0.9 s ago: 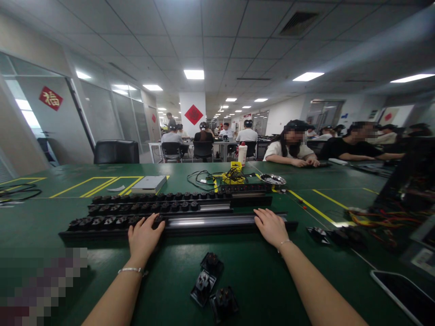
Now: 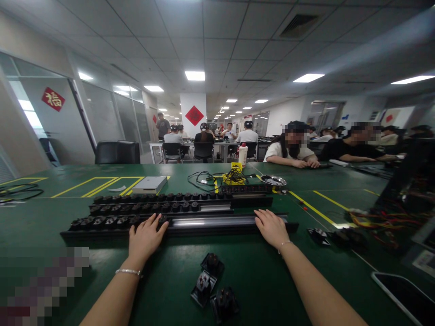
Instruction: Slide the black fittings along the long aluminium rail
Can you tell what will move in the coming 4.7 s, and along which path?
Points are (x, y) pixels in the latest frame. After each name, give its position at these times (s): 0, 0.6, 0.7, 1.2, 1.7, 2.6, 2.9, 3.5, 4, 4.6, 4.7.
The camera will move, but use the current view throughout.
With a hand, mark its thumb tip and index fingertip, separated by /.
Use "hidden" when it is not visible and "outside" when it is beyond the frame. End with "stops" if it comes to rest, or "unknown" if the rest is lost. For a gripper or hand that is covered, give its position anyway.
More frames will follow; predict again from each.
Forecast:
black plug-like fitting: (164, 221) (164, 221) (165, 220) (168, 221) (171, 220) (175, 220) (177, 221) (181, 220) (183, 220) stops
left hand: (164, 225)/(161, 216) (165, 225)/(160, 216) (165, 226)/(160, 216) (167, 226)/(164, 216) (169, 226)/(168, 217) (174, 227)/(170, 220) (176, 227)/(173, 219) (178, 230)/(176, 219) (179, 231)/(177, 221) stops

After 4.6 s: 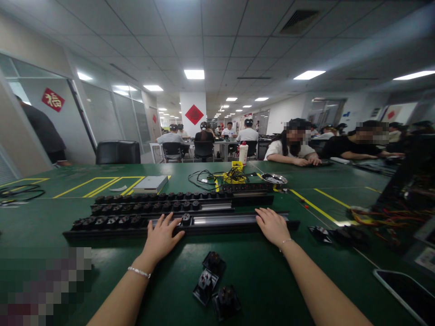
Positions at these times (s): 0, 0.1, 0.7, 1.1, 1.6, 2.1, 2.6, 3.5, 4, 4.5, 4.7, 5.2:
black plug-like fitting: (186, 219) (187, 219) (188, 219) (191, 219) (192, 218) (195, 218) (197, 218) (200, 218) (202, 218) (205, 218) stops
left hand: (182, 231)/(181, 220) (182, 232)/(181, 220) (185, 237)/(185, 219) (185, 237)/(187, 220) (187, 237)/(189, 220) (188, 237)/(191, 220) (188, 238)/(192, 219) (194, 237)/(196, 219) (196, 238)/(198, 219) (196, 238)/(200, 219) (196, 238)/(199, 219) (199, 238)/(202, 220)

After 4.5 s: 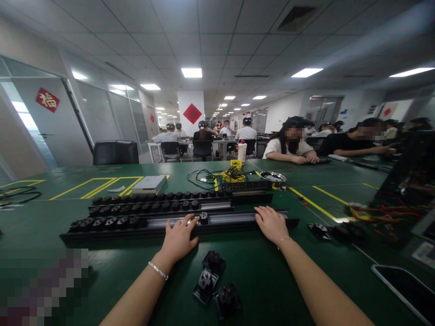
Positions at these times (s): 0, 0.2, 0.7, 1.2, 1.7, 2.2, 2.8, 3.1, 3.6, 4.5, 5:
black plug-like fitting: (204, 217) (204, 217) (205, 217) (207, 217) (209, 216) (211, 216) (213, 216) (215, 216) (214, 216) (219, 213) (222, 213)
left hand: (195, 237)/(199, 218) (195, 237)/(198, 218) (198, 237)/(201, 219) (200, 236)/(201, 219) (201, 236)/(202, 218) (205, 236)/(206, 219) (206, 235)/(208, 218) (206, 234)/(209, 218) (206, 234)/(208, 220) (203, 236)/(205, 216) (203, 236)/(205, 217)
right hand: (257, 214)/(255, 209) (257, 214)/(255, 209) (257, 214)/(255, 209) (257, 214)/(254, 209) (257, 214)/(254, 209) (258, 215)/(254, 209) (258, 215)/(254, 209) (257, 214)/(254, 209) (211, 218)/(212, 211) (216, 217)/(220, 211) (220, 217)/(226, 210)

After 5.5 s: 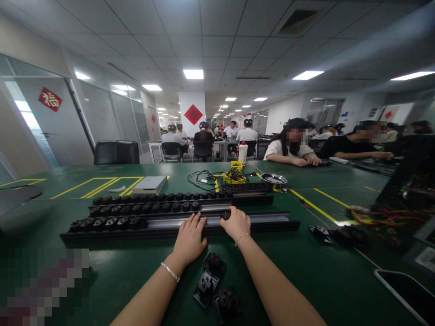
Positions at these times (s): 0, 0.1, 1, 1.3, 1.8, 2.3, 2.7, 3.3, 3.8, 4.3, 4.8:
black plug-like fitting: (226, 215) (227, 214) (233, 214) (235, 214) (236, 215) (239, 215) (241, 214) (243, 213) (248, 213) (250, 214) (252, 213)
right hand: (223, 219)/(227, 211) (224, 219)/(228, 211) (230, 218)/(234, 211) (231, 218)/(237, 211) (233, 218)/(240, 212) (236, 218)/(239, 213) (238, 218)/(241, 210) (240, 218)/(242, 208) (243, 218)/(248, 209) (246, 218)/(251, 209) (249, 217)/(253, 208)

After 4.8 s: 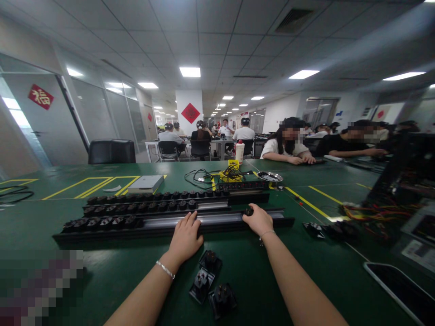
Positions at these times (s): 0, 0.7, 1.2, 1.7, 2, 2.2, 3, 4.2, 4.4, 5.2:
black plug-like fitting: (249, 211) (253, 212) (255, 212) (258, 212) (259, 212) (261, 212) (264, 212) (270, 211) (271, 211) (274, 211)
right hand: (245, 215)/(249, 206) (248, 215)/(253, 208) (250, 215)/(253, 210) (253, 214)/(254, 210) (253, 214)/(258, 208) (256, 214)/(259, 208) (258, 214)/(260, 209) (265, 214)/(268, 207) (265, 213)/(271, 206) (268, 212)/(274, 206)

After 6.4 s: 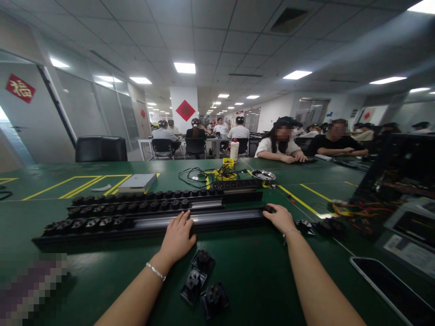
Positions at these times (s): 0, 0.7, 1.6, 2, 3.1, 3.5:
black plug-like fitting: (270, 209) (272, 209) (276, 209) (277, 208) (280, 208) (283, 209)
right hand: (264, 211)/(267, 206) (264, 209)/(271, 204) (267, 209)/(275, 205) (269, 209)/(275, 205) (273, 209)/(278, 205) (276, 208)/(279, 206)

